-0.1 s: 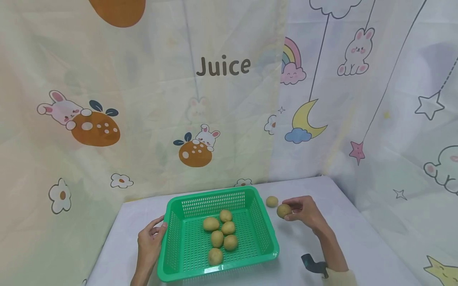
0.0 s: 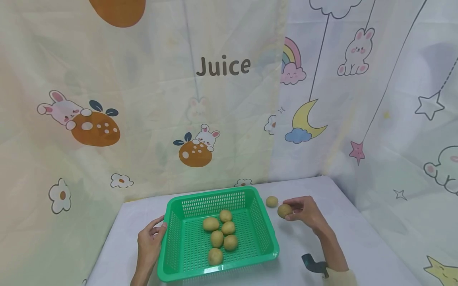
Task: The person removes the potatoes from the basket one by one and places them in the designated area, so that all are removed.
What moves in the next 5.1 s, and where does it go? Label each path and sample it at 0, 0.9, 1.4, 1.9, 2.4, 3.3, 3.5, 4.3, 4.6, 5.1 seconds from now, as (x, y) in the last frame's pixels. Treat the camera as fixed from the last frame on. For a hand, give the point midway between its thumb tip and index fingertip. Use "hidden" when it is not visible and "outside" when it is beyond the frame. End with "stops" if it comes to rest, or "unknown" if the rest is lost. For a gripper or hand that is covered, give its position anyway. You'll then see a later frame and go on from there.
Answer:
darker brown potato: (284, 211) (289, 208) (289, 205) (289, 203) (290, 200) (289, 200) (289, 198) stops
right hand: (287, 212) (293, 210) (292, 207) (292, 204) (293, 201) (292, 201) (291, 199) stops

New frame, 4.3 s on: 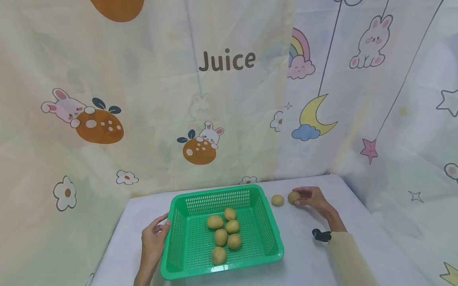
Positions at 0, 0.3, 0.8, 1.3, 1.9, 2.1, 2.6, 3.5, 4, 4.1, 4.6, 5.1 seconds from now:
right hand: (297, 198) (297, 198) (295, 197) (297, 197) (298, 195) (299, 193) (304, 189) (293, 193) (283, 204) (281, 206) (269, 214) (257, 220)

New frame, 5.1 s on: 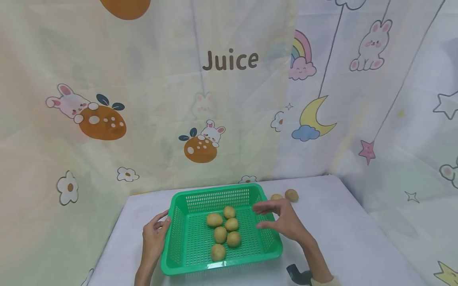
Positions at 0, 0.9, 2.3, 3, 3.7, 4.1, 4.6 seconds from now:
right hand: (257, 217) (236, 231) (219, 252) (216, 253) stops

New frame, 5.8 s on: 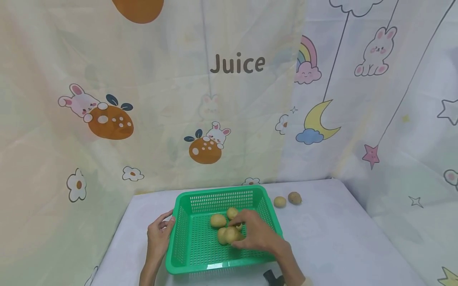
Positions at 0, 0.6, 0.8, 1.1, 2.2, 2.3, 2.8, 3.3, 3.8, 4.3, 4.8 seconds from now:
round yellow potato: (233, 235) (237, 233) (238, 233) (241, 232) (250, 227) (251, 225) (254, 222) (256, 220) (263, 218) (272, 213) (282, 212)
right hand: (231, 238) (237, 234) (239, 234) (242, 234) (251, 229) (252, 228) (254, 225) (256, 223) (263, 220) (273, 216) (284, 214)

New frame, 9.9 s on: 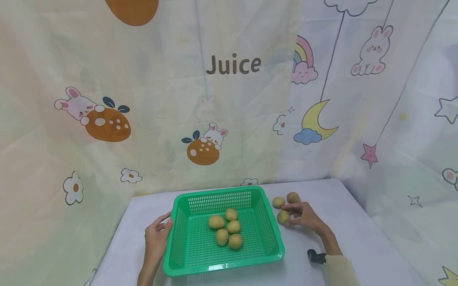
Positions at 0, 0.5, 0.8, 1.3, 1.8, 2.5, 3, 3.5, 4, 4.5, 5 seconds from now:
right hand: (286, 218) (286, 218) (287, 218) (291, 216) (294, 209) (283, 211) (271, 216) (258, 221) (246, 226) (242, 227) (241, 228)

